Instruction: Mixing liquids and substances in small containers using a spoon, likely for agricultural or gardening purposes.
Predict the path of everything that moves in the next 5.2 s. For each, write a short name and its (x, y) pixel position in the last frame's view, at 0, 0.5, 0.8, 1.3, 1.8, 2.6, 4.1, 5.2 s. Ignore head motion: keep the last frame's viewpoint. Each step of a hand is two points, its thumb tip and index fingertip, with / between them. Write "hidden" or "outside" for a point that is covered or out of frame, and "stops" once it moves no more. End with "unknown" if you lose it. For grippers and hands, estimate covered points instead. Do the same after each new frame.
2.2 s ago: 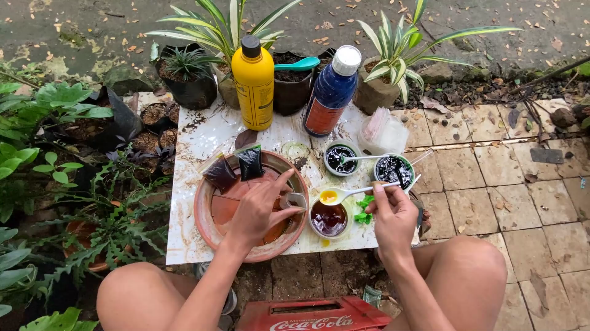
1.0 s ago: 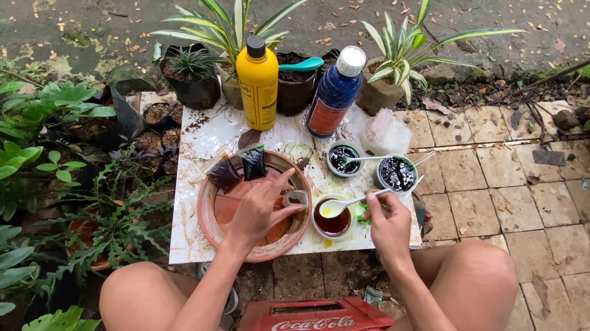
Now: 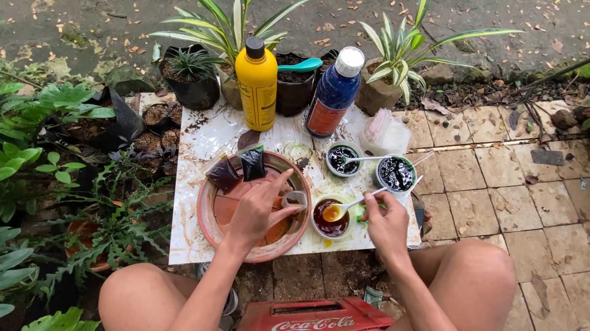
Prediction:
white plastic spoon: (351, 203) (353, 195) (342, 191) (335, 192) (349, 204) (349, 204) (350, 187) (352, 205)
right hand: (371, 196)/(362, 196) (378, 189)/(371, 189) (367, 190)/(360, 188) (357, 195)/(348, 190) (368, 199)/(360, 196) (365, 199)/(359, 199) (373, 192)/(366, 185) (363, 200)/(357, 201)

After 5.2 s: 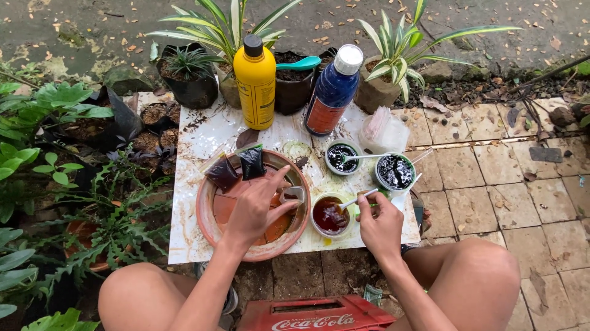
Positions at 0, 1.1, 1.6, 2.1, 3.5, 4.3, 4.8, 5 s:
white plastic spoon: (351, 202) (345, 188) (346, 186) (346, 205) (352, 194) (328, 192) (354, 195) (352, 200)
right hand: (363, 197)/(357, 198) (369, 188)/(362, 185) (365, 192)/(358, 187) (361, 197)/(356, 198) (375, 190)/(368, 186) (349, 196)/(342, 191) (376, 191)/(369, 189) (371, 195)/(365, 193)

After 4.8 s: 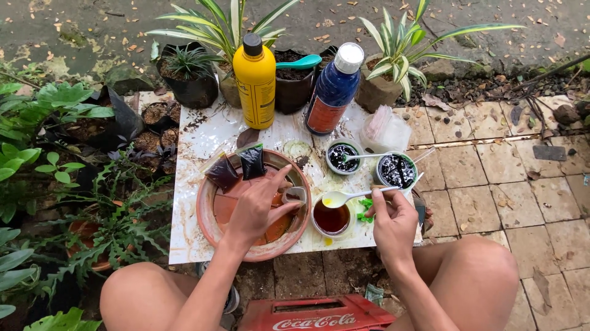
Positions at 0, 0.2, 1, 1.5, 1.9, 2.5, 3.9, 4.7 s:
white plastic spoon: (355, 195) (353, 200) (350, 201) (350, 202) (353, 196) (324, 193) (351, 199) (344, 202)
right hand: (377, 191)/(370, 189) (373, 194)/(366, 193) (362, 196)/(356, 198) (368, 193)/(361, 196) (377, 190)/(369, 187) (342, 197)/(335, 193) (369, 193)/(361, 193) (360, 196)/(353, 198)

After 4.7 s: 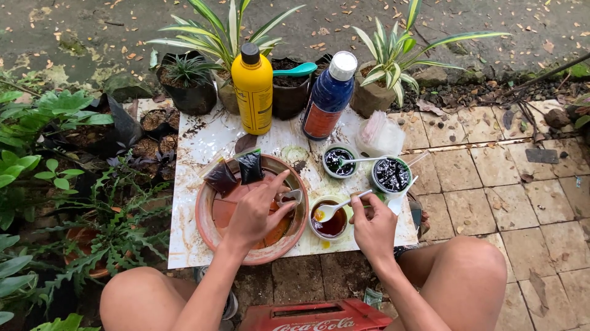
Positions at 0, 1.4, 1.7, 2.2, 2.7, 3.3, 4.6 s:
white plastic spoon: (341, 205) (346, 205) (350, 203) (346, 196) (326, 193) (354, 187) (344, 206)
right hand: (356, 199)/(350, 201) (365, 198)/(358, 198) (370, 197)/(362, 195) (369, 192)/(362, 189) (345, 193)/(337, 189) (379, 188)/(373, 184) (360, 199)/(354, 200)

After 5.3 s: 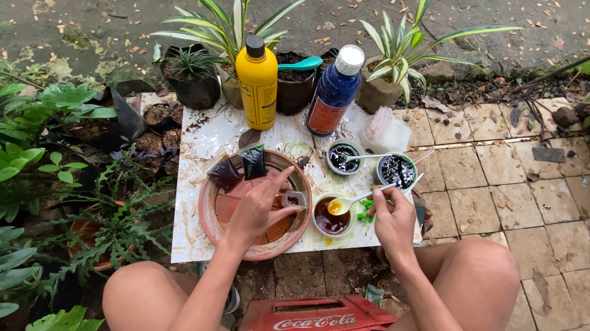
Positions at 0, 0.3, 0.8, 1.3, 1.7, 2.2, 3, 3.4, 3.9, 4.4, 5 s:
white plastic spoon: (357, 199) (354, 195) (331, 188) (312, 200) (314, 198) (352, 184) (348, 200) (349, 199) (350, 200) (348, 192) (323, 196)
left hand: (297, 210)/(292, 168) (298, 209)/(293, 168) (295, 209)/(291, 170) (299, 211)/(293, 177) (297, 206)/(291, 192) stops
right hand: (379, 191)/(370, 191) (377, 190)/(370, 187) (353, 189)/(344, 185) (323, 205)/(317, 200) (328, 201)/(320, 197) (376, 187)/(368, 180) (364, 194)/(357, 194) (362, 195)/(355, 196) (368, 194)/(362, 192) (372, 186)/(365, 183) (340, 197)/(332, 195)

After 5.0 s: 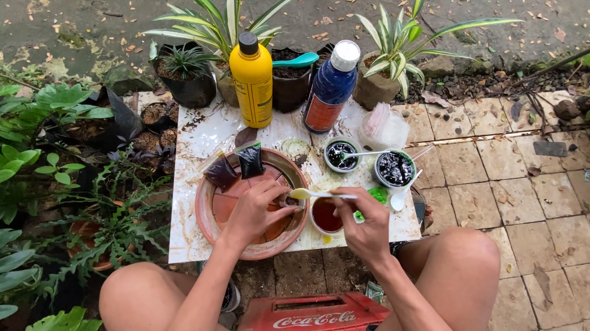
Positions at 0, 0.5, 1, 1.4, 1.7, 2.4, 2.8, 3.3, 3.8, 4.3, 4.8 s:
white plastic spoon: (320, 194) (353, 184) (351, 195) (346, 199) (344, 199) (347, 197) (352, 199) (347, 209) (341, 220) (345, 205) (349, 202)
right hand: (337, 195)/(330, 194) (375, 184)/(369, 180) (370, 187)/(363, 186) (362, 191)/(357, 192) (362, 192)/(356, 194) (357, 193)/(352, 193) (369, 190)/(362, 191) (345, 215)/(345, 202) (343, 230)/(343, 217) (349, 212)/(349, 203) (356, 204)/(356, 197)

